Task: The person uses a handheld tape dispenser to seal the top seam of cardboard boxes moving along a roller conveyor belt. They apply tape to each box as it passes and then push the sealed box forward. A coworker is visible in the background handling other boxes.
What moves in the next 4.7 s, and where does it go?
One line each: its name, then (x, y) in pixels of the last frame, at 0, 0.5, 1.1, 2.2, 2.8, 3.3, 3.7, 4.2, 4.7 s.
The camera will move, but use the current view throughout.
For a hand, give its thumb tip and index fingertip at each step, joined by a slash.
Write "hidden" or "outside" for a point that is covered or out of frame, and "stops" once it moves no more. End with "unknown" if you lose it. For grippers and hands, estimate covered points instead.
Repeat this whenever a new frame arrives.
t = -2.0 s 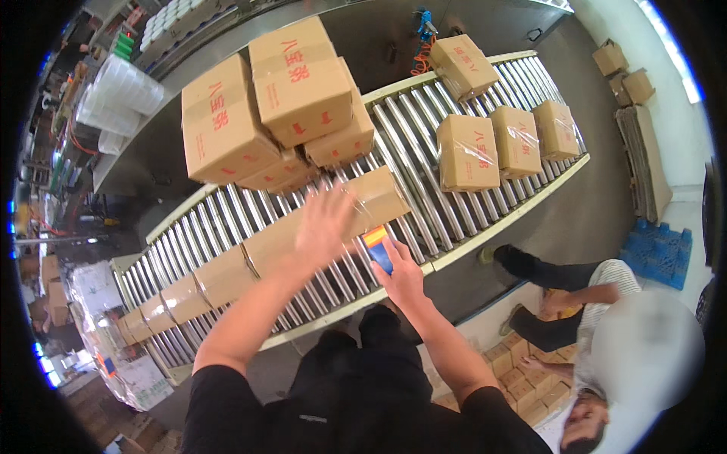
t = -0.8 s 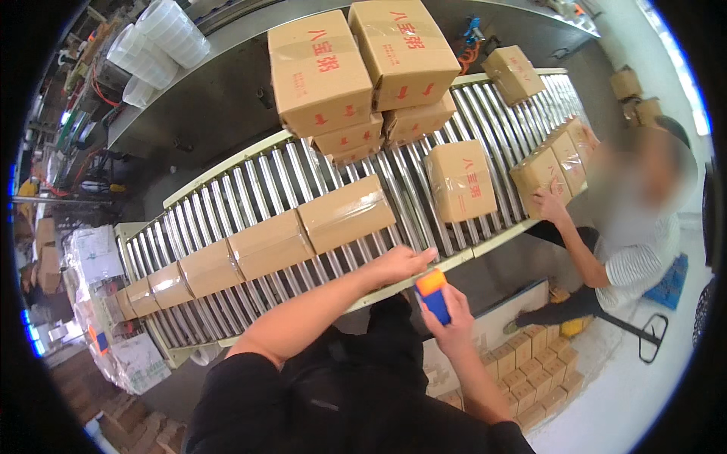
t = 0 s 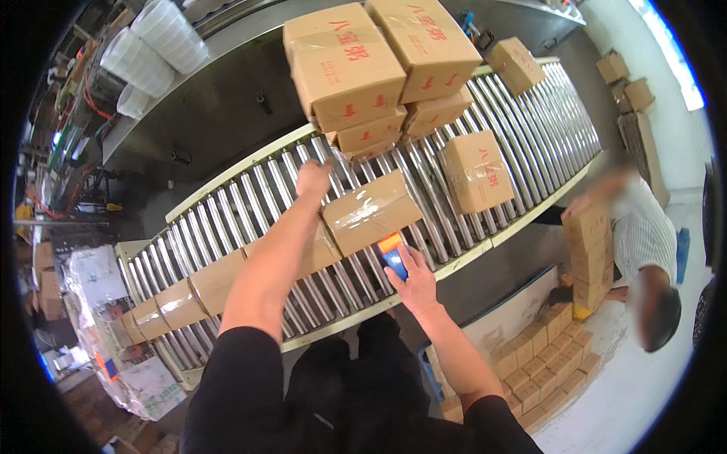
blue and orange tape dispenser: (394, 257) (437, 280) (442, 320) (333, 288) (368, 274) (377, 323) (276, 326) (254, 320) (270, 309)
cardboard box with red print: (370, 212) (390, 198) (441, 188) (472, 189) (472, 189) hidden hidden hidden hidden
cardboard box with red print: (307, 250) (307, 250) (307, 250) (307, 250) (313, 225) (411, 221) (428, 234) stops
cardboard box with red print: (218, 281) (218, 281) (218, 281) (218, 281) (218, 281) (218, 281) (218, 281) (218, 281) (230, 272)
left hand: (333, 165)/(316, 168) (363, 233)/(359, 179) (432, 220)/(412, 199) (286, 215)/(273, 187) (300, 232)/(306, 211) (398, 229)/(372, 196) (267, 287)/(275, 312) (225, 229)/(228, 231) (244, 297)/(244, 256)
right hand: (389, 271)/(400, 245) (432, 295)/(437, 269) (440, 305)/(441, 296) (325, 304)/(336, 279) (369, 291)/(374, 266) (392, 305)/(385, 300) (276, 342)/(282, 312) (251, 334)/(254, 312) (268, 323)/(275, 300)

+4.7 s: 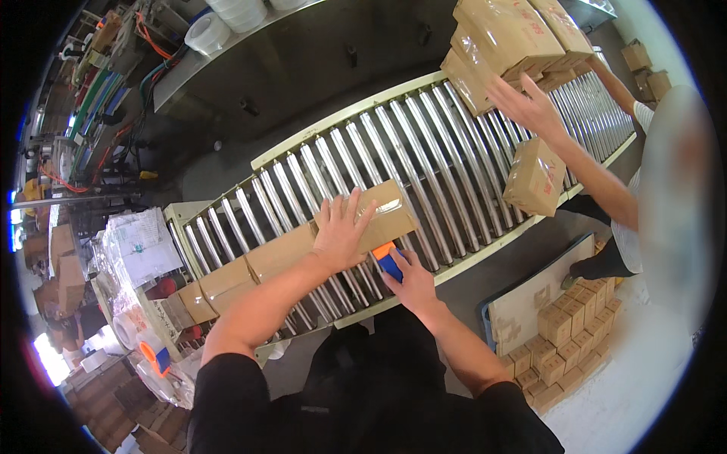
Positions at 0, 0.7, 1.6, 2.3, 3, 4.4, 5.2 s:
blue and orange tape dispenser: (389, 261) (412, 275) (314, 308) (331, 284) (374, 298) (264, 311) (327, 311)
cardboard box with red print: (375, 216) (401, 169) (489, 171) stops
cardboard box with red print: (281, 254) (281, 254) (281, 254) (298, 234) (386, 178) (396, 192) (396, 192)
cardboard box with red print: (227, 284) (227, 284) (227, 284) (227, 284) (227, 284) (244, 273) (266, 249)
left hand: (362, 251)/(374, 201) (375, 178)/(377, 176) (305, 247)/(308, 247) (296, 265)/(299, 212) (371, 199)/(368, 181) (253, 301)/(244, 260) (248, 266)/(262, 249)
right hand: (385, 278)/(393, 252) (416, 251)/(405, 259) (312, 324)/(318, 299) (330, 303)/(334, 275) (368, 285)/(371, 276) (265, 325)/(268, 300) (317, 296)/(320, 286)

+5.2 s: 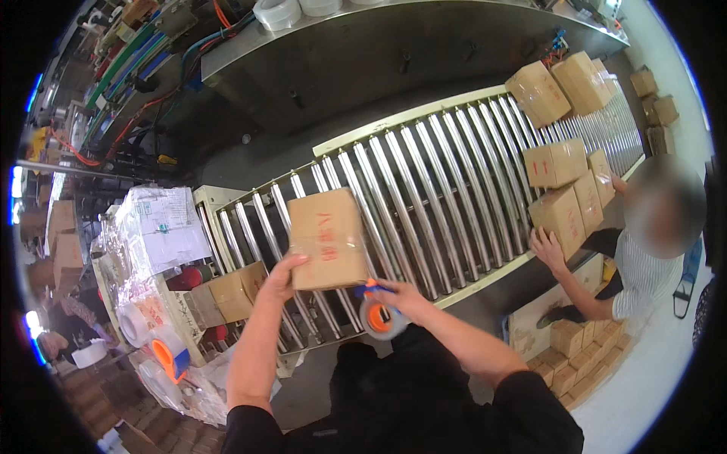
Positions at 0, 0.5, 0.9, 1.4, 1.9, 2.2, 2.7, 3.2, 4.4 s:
blue and orange tape dispenser: (382, 310) (470, 324) (436, 321) (383, 348) (426, 341) (459, 280) (466, 263) (464, 226) (495, 274)
cardboard box with red print: (327, 238) (523, 135) (532, 142) stops
cardboard box with red print: (239, 292) (239, 292) (235, 287) (308, 261) (431, 222) (431, 222) (473, 206) (441, 179) (561, 161)
left hand: (305, 256)/(315, 241) (523, 151)/(508, 138) (286, 310)/(263, 262) (349, 284)/(334, 256) (416, 272)/(408, 277) (421, 167)/(407, 170) (435, 249)/(455, 201) (413, 202)/(398, 184) (454, 242)/(450, 275)
right hand: (375, 294)/(373, 285) (483, 311)/(483, 304) (437, 329)/(446, 298) (374, 364)/(391, 336) (410, 360)/(438, 337) (449, 295)/(468, 272) (463, 279)/(473, 253) (460, 222)/(458, 214) (497, 282)/(500, 249)

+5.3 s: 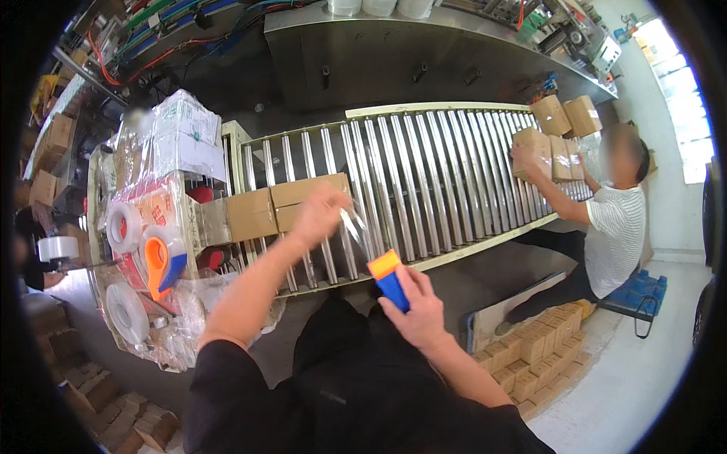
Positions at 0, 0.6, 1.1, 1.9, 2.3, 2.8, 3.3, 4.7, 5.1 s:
blue and orange tape dispenser: (390, 280) (357, 236) (410, 219) (462, 225) (359, 250) (377, 236) (391, 244) (393, 248) (383, 232)
cardboard box with red print: (309, 202) (346, 192) (400, 185) (549, 157) (549, 157) (549, 157) (549, 157) (549, 157) hidden
cardboard box with red print: (250, 215) (250, 215) (250, 215) (250, 215) (250, 215) (368, 178) (375, 168) (555, 171) (555, 171)
cardboard box with red print: hidden hidden hidden (285, 198) (285, 198) (285, 198) (285, 198) (285, 198) (398, 180)
left hand: (345, 201)/(343, 203) (329, 227)/(348, 182) (365, 194)/(362, 177) (450, 205)/(448, 219) (325, 166)/(315, 165) (351, 210)/(367, 166) (341, 174)/(339, 174) (350, 158)/(342, 158) (360, 226)/(380, 178)
right hand: (383, 300)/(401, 265) (350, 252)/(363, 228) (411, 230)/(410, 211) (460, 244)/(470, 214) (353, 269)/(368, 239) (376, 253)/(383, 226) (392, 224)/(389, 231) (385, 267)/(404, 237) (377, 246)/(391, 222)

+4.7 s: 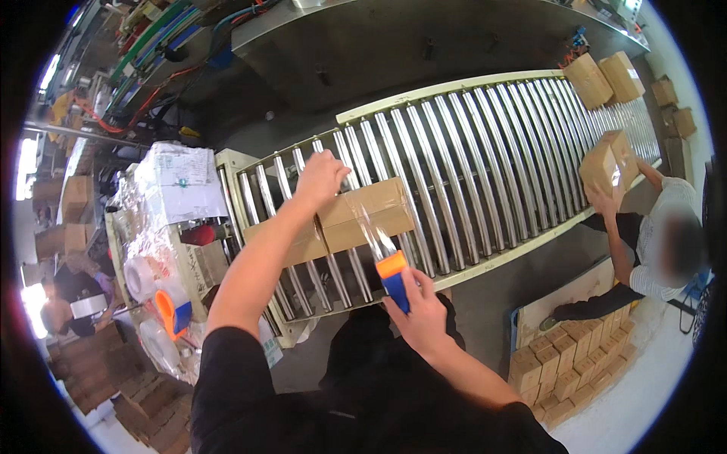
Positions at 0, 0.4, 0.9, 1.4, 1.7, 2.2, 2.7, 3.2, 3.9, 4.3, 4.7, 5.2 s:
blue and orange tape dispenser: (395, 280) (391, 254) (419, 208) (514, 275) (523, 257) (379, 289) (365, 259) (415, 230) (541, 233) (423, 286) (393, 263) (423, 253)
cardboard box with red print: (365, 215) (386, 206) (382, 165) (561, 130) (606, 133) (606, 133) (606, 133) hidden hidden hidden hidden hidden
cardboard box with red print: (284, 241) (284, 241) (284, 241) (284, 241) (284, 241) (284, 241) (348, 209) (371, 204) (594, 132) stops
cardboard box with red print: hidden hidden hidden (261, 244) (261, 244) (261, 244) (261, 244) (261, 244) (261, 244) (261, 244) (261, 244) (392, 184)
left hand: (347, 171)/(338, 172) (365, 250)/(380, 194) (354, 170)/(358, 163) (538, 150)/(513, 131) (527, 193)/(504, 194) (347, 199)/(342, 202) (342, 246)/(352, 199) (338, 213)/(340, 199) (531, 181)/(513, 182) (393, 246)/(392, 255) (357, 175)/(349, 166) (367, 220)/(377, 161)
right hand: (387, 301)/(406, 268) (385, 271)/(400, 242) (411, 209)/(418, 196) (513, 264)/(515, 253) (522, 263)/(530, 241) (374, 311)/(390, 278) (366, 280)/(373, 249) (408, 233)/(412, 222) (528, 243)/(537, 220) (419, 311)/(431, 270) (389, 281)/(409, 251) (419, 271)/(431, 240)

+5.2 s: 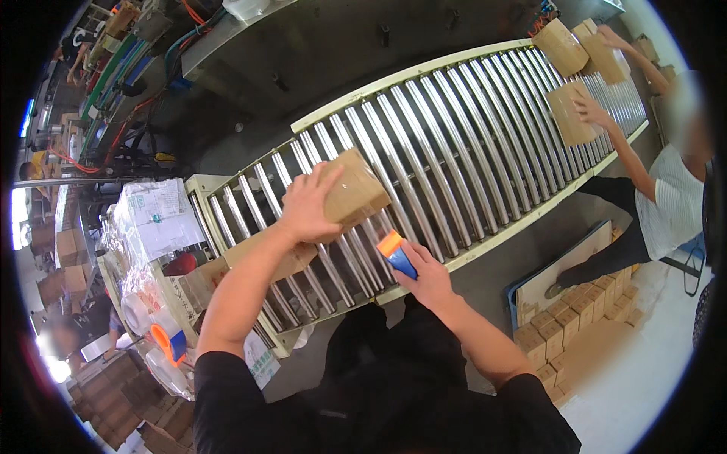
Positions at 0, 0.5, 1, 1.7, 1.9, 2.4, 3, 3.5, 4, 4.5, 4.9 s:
blue and orange tape dispenser: (398, 254) (416, 253) (511, 283) (383, 306) (352, 308) (345, 270) (440, 231) (493, 238) (510, 213) (339, 305) (377, 263)
cardboard box with red print: (352, 191) (368, 180) (573, 127) (570, 158) (570, 158) (570, 158) (570, 158) hidden hidden hidden hidden
cardboard box with red print: (273, 255) (273, 255) (273, 255) (273, 255) (273, 255) (273, 255) (365, 176) (468, 152) (573, 128) stops
cardboard box with red print: hidden hidden (242, 273) (242, 273) (242, 273) (242, 273) (242, 273) (242, 273) (242, 273) (242, 273) (351, 219)
left hand: (336, 227)/(338, 166) (335, 189)/(341, 181) (538, 148)/(515, 137) (365, 267)/(382, 280) (341, 266)/(355, 277) (297, 167)/(275, 148) (363, 188)/(355, 129) (442, 153)/(443, 145) (490, 179)/(480, 205) (287, 202)/(282, 204) (353, 244)/(361, 189)
right hand: (396, 272)/(404, 239) (414, 236)/(412, 235) (522, 267)/(519, 267) (382, 326)/(394, 290) (351, 327)/(361, 295) (345, 284)/(357, 255) (442, 247)/(442, 214) (496, 208)/(479, 216) (510, 232)/(517, 199) (341, 325)/(348, 288) (378, 280)/(385, 247)

